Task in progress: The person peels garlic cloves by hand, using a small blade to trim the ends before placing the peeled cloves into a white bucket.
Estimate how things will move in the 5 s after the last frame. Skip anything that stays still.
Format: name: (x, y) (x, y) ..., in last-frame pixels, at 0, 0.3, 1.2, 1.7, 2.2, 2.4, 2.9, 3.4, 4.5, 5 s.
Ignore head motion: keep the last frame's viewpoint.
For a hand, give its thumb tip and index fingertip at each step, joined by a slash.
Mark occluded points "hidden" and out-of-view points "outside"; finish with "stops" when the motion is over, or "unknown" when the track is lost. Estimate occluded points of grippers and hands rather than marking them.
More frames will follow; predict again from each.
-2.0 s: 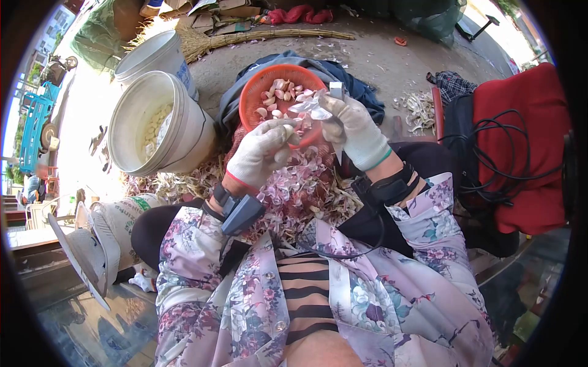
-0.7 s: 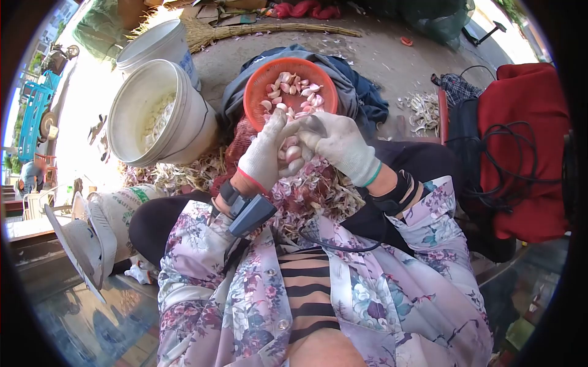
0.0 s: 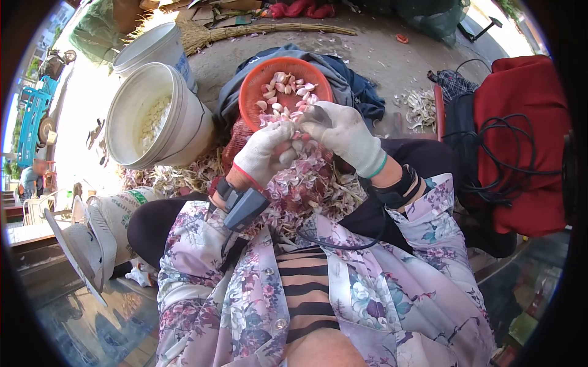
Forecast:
small metal blade: (316, 115) (309, 120) (322, 110) (325, 110) (317, 116) (321, 114) (309, 127) (314, 120) (328, 120) (330, 119)
left hand: (290, 126)/(299, 132) (285, 125)/(293, 130) (288, 125)/(299, 128) (296, 124)/(301, 125) (299, 124)/(299, 123) (301, 124)/(300, 121) (294, 139)/(293, 132) (295, 139)/(298, 124) (296, 124)/(303, 124) (301, 124)/(309, 120)
right hand: (304, 126)/(308, 121) (303, 132)/(303, 120) (311, 121)/(310, 125) (312, 120)/(312, 120) (307, 121)/(312, 116) (306, 127)/(309, 128) (302, 137)/(305, 126) (308, 129)/(313, 123) (314, 127)/(317, 129) (316, 123)/(317, 127)

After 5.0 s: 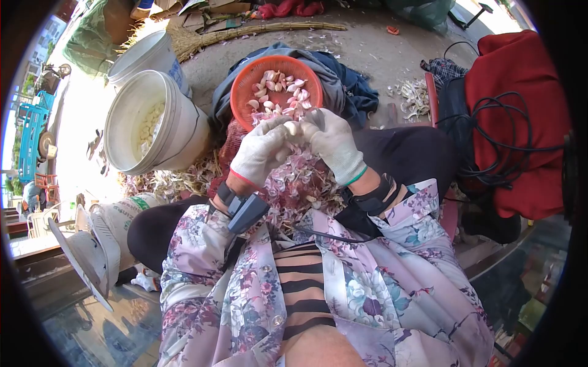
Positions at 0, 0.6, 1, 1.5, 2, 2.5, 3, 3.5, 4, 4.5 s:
small metal blade: (316, 118) (306, 120) (320, 108) (285, 154) (283, 161) (286, 147) (295, 141) (291, 141) (293, 139) (305, 129)
garlic clove: hidden hidden hidden hidden (225, 138) (269, 146) (279, 150) (278, 143) (281, 142) (275, 143)
left hand: (285, 126)/(294, 121) (291, 131)/(293, 125) (291, 134)/(294, 128) (126, 120)/(133, 120) (217, 124)/(235, 107) (263, 134)/(279, 128) (275, 138)/(279, 151) (270, 134)/(281, 146) (274, 133)/(281, 144) (266, 132)/(281, 140)
right hand: (301, 123)/(304, 127) (297, 129)/(303, 124) (312, 112)/(320, 108) (289, 163)/(290, 152) (287, 168)/(283, 157) (286, 152)/(280, 136) (294, 147)/(293, 135) (287, 148)/(289, 139) (288, 147)/(294, 141) (300, 135)/(304, 129)

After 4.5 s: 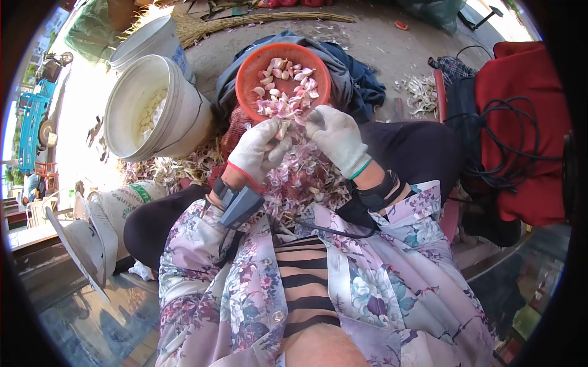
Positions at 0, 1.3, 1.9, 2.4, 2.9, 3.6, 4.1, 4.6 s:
small metal blade: (313, 117) (303, 126) (307, 119) (318, 107) (314, 114) (325, 107) (295, 139) (274, 141)
left hand: (273, 119)/(288, 128) (291, 141)/(292, 130) (288, 129)/(299, 134) (284, 124)/(293, 123) (289, 128)/(298, 128) (290, 123)/(300, 121) (156, 97)/(163, 91) (248, 138)/(256, 123)
right hand: (308, 124)/(312, 117) (298, 134)/(302, 127) (300, 125)/(305, 120) (302, 112)/(303, 118) (298, 116)/(299, 123) (310, 109)/(307, 115) (281, 154)/(294, 148) (268, 147)/(271, 137)

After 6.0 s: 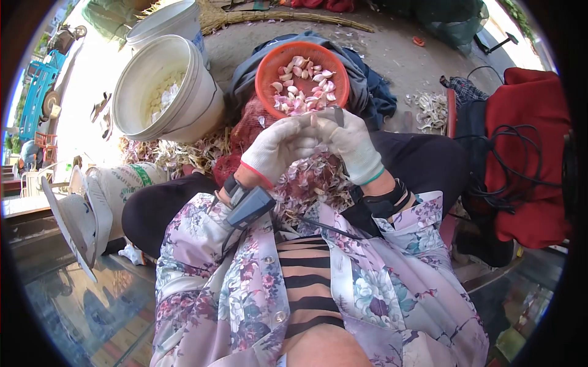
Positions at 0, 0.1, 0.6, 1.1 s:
small metal blade: (337, 117) (336, 113) (325, 120) (333, 92)
garlic clove: (311, 120) (305, 118) (303, 126) (278, 120)
left hand: (293, 123)/(311, 120) (295, 120)/(310, 114) (300, 126)/(304, 125) (275, 104)/(295, 105)
right hand: (317, 120)/(313, 120) (321, 118)/(316, 122) (315, 128)/(313, 136) (316, 93)/(313, 92)

